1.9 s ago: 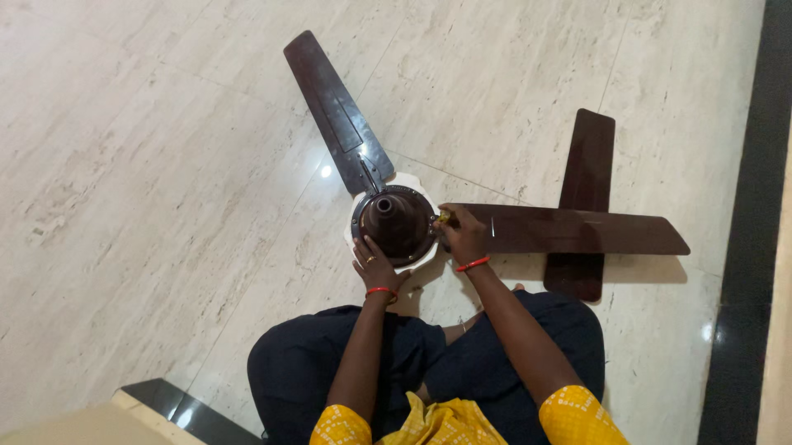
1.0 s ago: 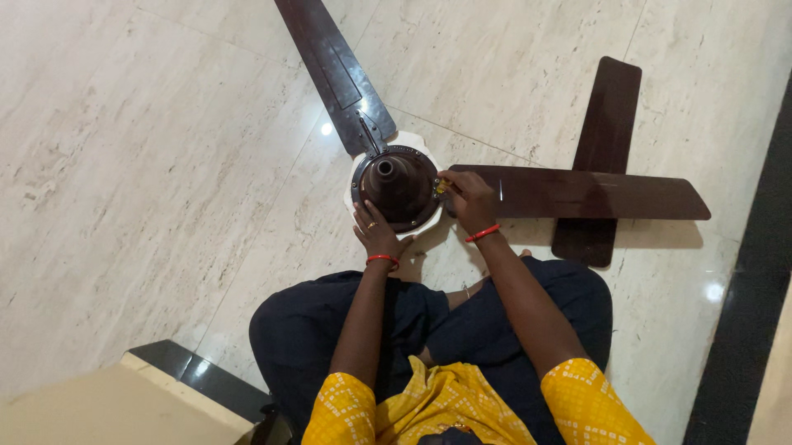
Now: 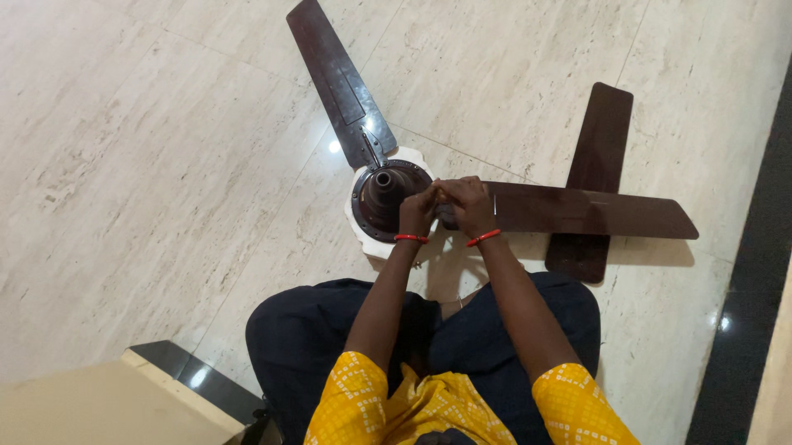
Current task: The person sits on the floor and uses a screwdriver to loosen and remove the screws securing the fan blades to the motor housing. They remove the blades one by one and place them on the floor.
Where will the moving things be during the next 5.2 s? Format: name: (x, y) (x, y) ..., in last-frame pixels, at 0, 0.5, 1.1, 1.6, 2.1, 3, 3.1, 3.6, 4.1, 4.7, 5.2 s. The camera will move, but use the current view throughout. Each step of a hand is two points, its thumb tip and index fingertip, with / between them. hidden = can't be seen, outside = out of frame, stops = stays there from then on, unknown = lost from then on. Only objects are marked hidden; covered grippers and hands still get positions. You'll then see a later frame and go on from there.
left hand: (439, 201)/(438, 181) (441, 204)/(437, 193) (437, 197)/(435, 187) (428, 190)/(424, 195) (438, 199)/(431, 193) (438, 205)/(430, 191) (430, 215)/(425, 195) (388, 232)/(372, 204) (400, 252)/(377, 212) stops
right hand: (448, 198)/(437, 182) (437, 199)/(439, 185) (442, 192)/(435, 180) (429, 200)/(427, 193) (428, 198)/(432, 188) (437, 195)/(435, 183) (436, 196)/(441, 187) (445, 197)/(449, 190) (449, 202)/(446, 185) (444, 198)/(438, 180) (437, 200)/(435, 184)

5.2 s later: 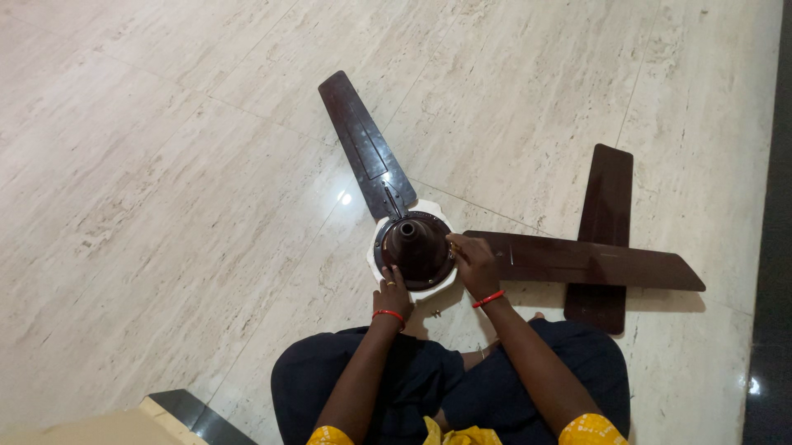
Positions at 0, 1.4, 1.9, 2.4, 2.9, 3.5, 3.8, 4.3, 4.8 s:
right hand: (453, 252)/(451, 238) (458, 250)/(454, 235) (463, 247)/(456, 231) (465, 245)/(461, 233) (464, 249)/(460, 232) (458, 247)/(460, 235) (462, 247)/(458, 237) (466, 250)/(463, 234) (470, 247)/(464, 233)

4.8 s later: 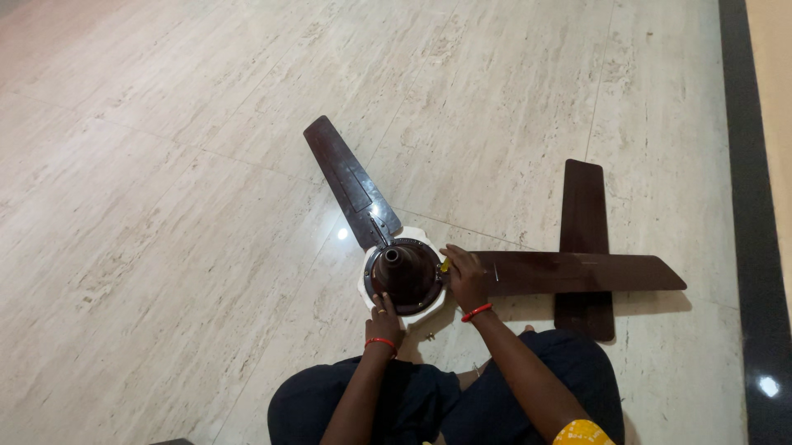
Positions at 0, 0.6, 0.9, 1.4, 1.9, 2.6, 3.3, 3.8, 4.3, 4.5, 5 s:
yellow-handled screwdriver: (445, 266) (439, 268) (438, 267) (434, 269) (433, 267) (468, 265) (473, 295) (455, 279) (465, 306) (481, 320) (494, 320)
left hand: (404, 330)/(382, 292) (408, 324)/(382, 291) (404, 327)/(381, 293) (408, 328)/(382, 293) (408, 327)/(380, 294) (405, 332)/(380, 297) (408, 335)/(385, 298) (416, 340)/(399, 306) (435, 358)/(434, 358) (451, 376)/(446, 373) (447, 386)/(439, 380)
right hand: (451, 265)/(443, 252) (441, 271)/(436, 258) (435, 271)/(435, 260) (432, 272)/(433, 262) (432, 270)/(429, 260) (457, 260)/(463, 250) (433, 278)/(434, 274) (447, 278)/(451, 275) (459, 310)/(458, 299) (466, 310)/(467, 302) (479, 308)/(480, 301)

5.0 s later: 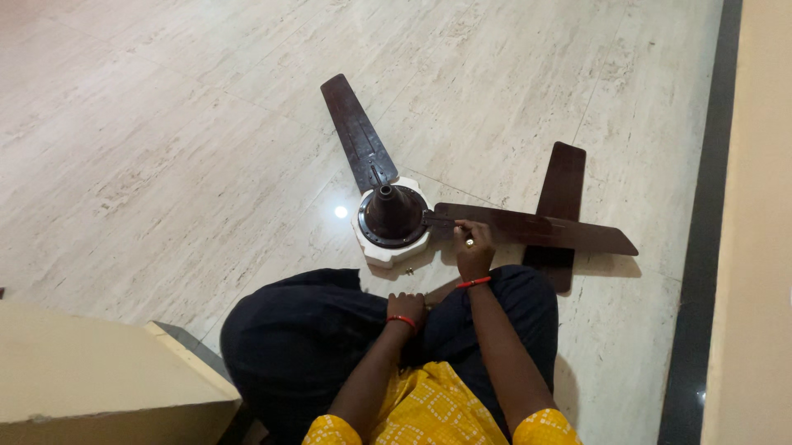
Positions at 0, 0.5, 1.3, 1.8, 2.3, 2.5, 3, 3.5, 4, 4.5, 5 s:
yellow-handled screwdriver: (469, 239) (452, 250) (452, 273) (448, 277) (443, 270) (443, 270) (431, 263) (464, 264) (465, 289) (454, 297) (459, 221)
brown fan blade: (536, 230) (536, 230) (536, 230) (536, 230) (536, 230) (536, 230) (536, 230) (536, 230) (537, 240) (534, 262) (513, 230)
left hand: (424, 307)/(418, 303) (359, 268)/(330, 267) (339, 253)/(325, 245) (336, 243)/(325, 244) (400, 342)/(397, 342) (400, 344)/(400, 343) (435, 320)/(441, 307) (413, 279)/(412, 276) (394, 270)/(369, 254) (391, 268)/(358, 259) (393, 276)/(360, 251)
right hand: (458, 228)/(460, 222) (439, 248)/(439, 243) (428, 263)/(427, 259) (426, 266)/(422, 266) (428, 268)/(424, 263) (427, 270)/(425, 264) (418, 259)/(419, 253) (451, 252)/(455, 263) (469, 247)/(469, 260) (467, 260)/(464, 273) (456, 225)/(459, 217)

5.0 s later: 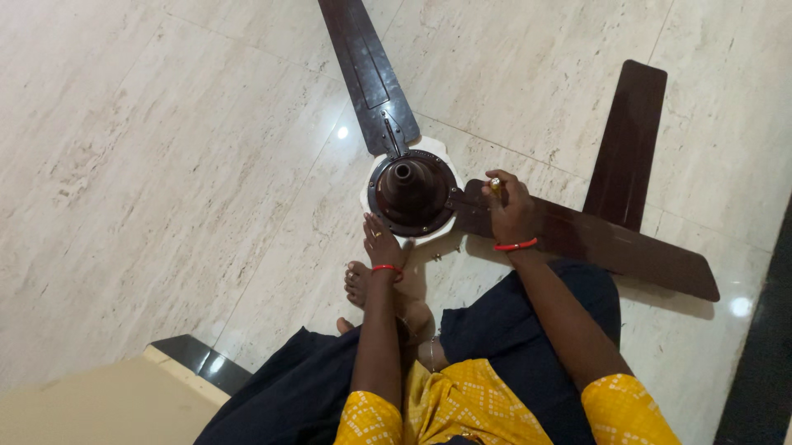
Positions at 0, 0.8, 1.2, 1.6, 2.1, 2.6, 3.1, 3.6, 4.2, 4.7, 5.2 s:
yellow-handled screwdriver: (495, 187) (475, 188) (476, 189) (466, 191) (456, 189) (461, 190) (454, 187) (448, 191) (451, 186) (461, 183) (468, 183)
brown fan blade: (592, 241) (592, 241) (592, 241) (592, 241) (592, 241) (592, 241) (592, 241) (592, 241) (592, 241) (582, 205) (581, 185)
right hand: (490, 191)/(494, 180) (480, 187)/(483, 178) (477, 189)/(483, 179) (465, 190)/(466, 176) (452, 188)/(454, 170) (459, 192)/(464, 181) (446, 190)/(452, 173) (436, 194)/(443, 180) (443, 185)/(452, 175) (465, 181)/(466, 171) (458, 181)/(471, 167)

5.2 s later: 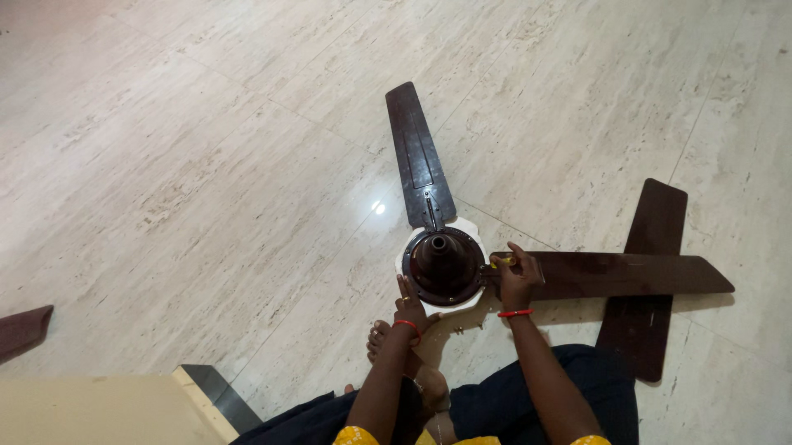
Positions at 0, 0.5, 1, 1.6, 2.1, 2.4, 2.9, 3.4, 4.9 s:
yellow-handled screwdriver: (502, 262) (474, 262) (503, 258) (490, 263) (487, 262) (484, 265) (491, 262) stops
right hand: (493, 259)/(507, 248) (476, 267)/(470, 251) (503, 251)/(515, 246) (481, 262)/(491, 251) (482, 262)/(486, 246) (475, 266)/(482, 251) (495, 264)/(492, 248) (479, 261)/(487, 253) (485, 262)/(494, 252)

